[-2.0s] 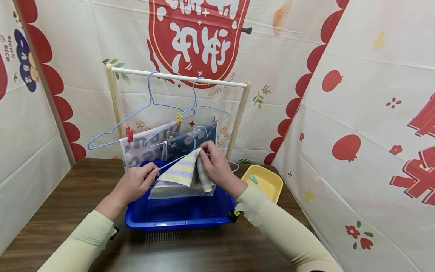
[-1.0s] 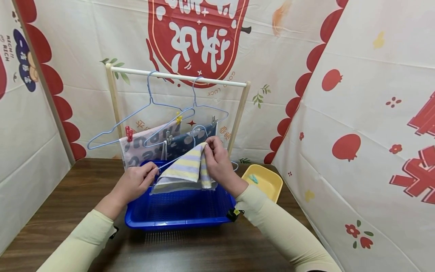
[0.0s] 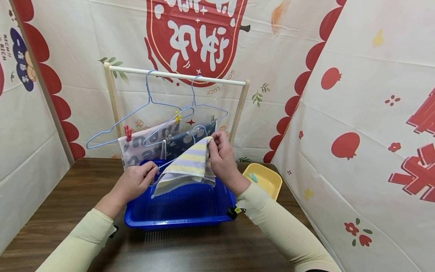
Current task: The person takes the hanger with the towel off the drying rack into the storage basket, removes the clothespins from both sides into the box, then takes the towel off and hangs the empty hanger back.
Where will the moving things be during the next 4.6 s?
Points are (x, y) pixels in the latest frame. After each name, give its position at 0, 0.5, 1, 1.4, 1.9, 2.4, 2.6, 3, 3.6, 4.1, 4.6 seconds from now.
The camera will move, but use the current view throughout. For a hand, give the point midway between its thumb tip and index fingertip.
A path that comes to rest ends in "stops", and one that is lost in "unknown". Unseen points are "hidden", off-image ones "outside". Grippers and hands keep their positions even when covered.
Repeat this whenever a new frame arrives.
yellow and lilac striped towel: (189, 166) (189, 164) (190, 163) (190, 167) (184, 180) (183, 189) (185, 196) (183, 203) (183, 200) stops
right hand: (216, 140) (218, 136) (221, 135) (220, 137) (207, 151) (197, 163) (194, 170) (197, 189) (203, 208) (202, 213) (203, 203)

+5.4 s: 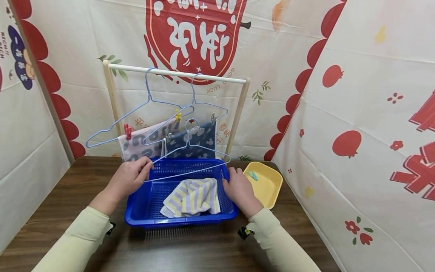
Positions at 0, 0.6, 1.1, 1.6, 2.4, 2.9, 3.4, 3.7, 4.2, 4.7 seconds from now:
light blue wire hanger: (189, 156) (188, 155) (187, 153) (190, 140) (197, 116) (209, 110) (220, 104) (222, 102) (225, 109) (227, 117)
left hand: (158, 168) (157, 168) (158, 166) (162, 154) (172, 134) (185, 123) (197, 115) (200, 113) (205, 117) (206, 126)

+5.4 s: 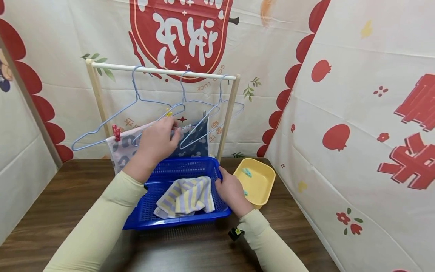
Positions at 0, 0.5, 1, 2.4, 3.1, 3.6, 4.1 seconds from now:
light blue wire hanger: (183, 112) (183, 112) (183, 112) (186, 114) (183, 110) (175, 110) (170, 110)
dark blue patterned towel: (190, 142) (190, 142) (190, 142) (191, 142) (189, 141) (182, 141) (176, 142)
grey clothespin: (158, 134) (158, 134) (158, 134) (160, 137) (158, 136) (148, 137) (144, 138)
left hand: (184, 128) (158, 127) (156, 131) (156, 130) (153, 128) (143, 128) (137, 127)

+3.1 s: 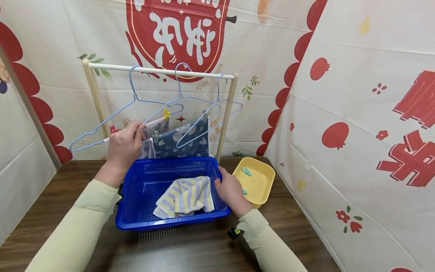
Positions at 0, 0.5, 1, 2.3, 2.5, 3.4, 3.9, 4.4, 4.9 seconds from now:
light blue wire hanger: (179, 110) (171, 109) (167, 110) (145, 106) (143, 108) (142, 115) (149, 123) (155, 133) (163, 139)
dark blue patterned towel: (181, 141) (175, 141) (170, 142) (153, 140) (151, 141) (148, 161) (152, 168) (153, 174) (158, 179)
grey clothespin: (205, 115) (199, 114) (198, 115) (185, 112) (185, 114) (188, 126) (194, 138) (199, 150) (203, 158)
grey clothespin: (156, 136) (146, 137) (142, 138) (114, 138) (111, 139) (102, 145) (107, 151) (109, 156) (114, 160)
left hand: (150, 127) (141, 128) (134, 127) (103, 126) (101, 127) (91, 128) (97, 134) (101, 138) (109, 142)

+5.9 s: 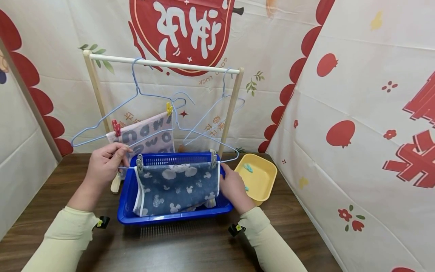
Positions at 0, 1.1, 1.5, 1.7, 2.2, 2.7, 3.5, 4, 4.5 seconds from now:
grey clothespin: (139, 164) (146, 170) stops
left hand: (136, 150) (142, 158) stops
right hand: (226, 167) (226, 167) (227, 166) (231, 168) (234, 167) (221, 158) stops

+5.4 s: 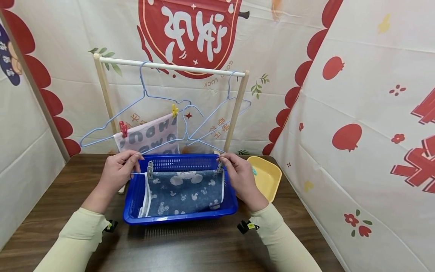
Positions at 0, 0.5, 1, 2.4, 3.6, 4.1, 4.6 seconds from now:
grey clothespin: (220, 166) (230, 164) (244, 163) (253, 169) hidden (247, 172) (247, 172)
right hand: (227, 158) (237, 154) (251, 151) (255, 166) (259, 172) unknown

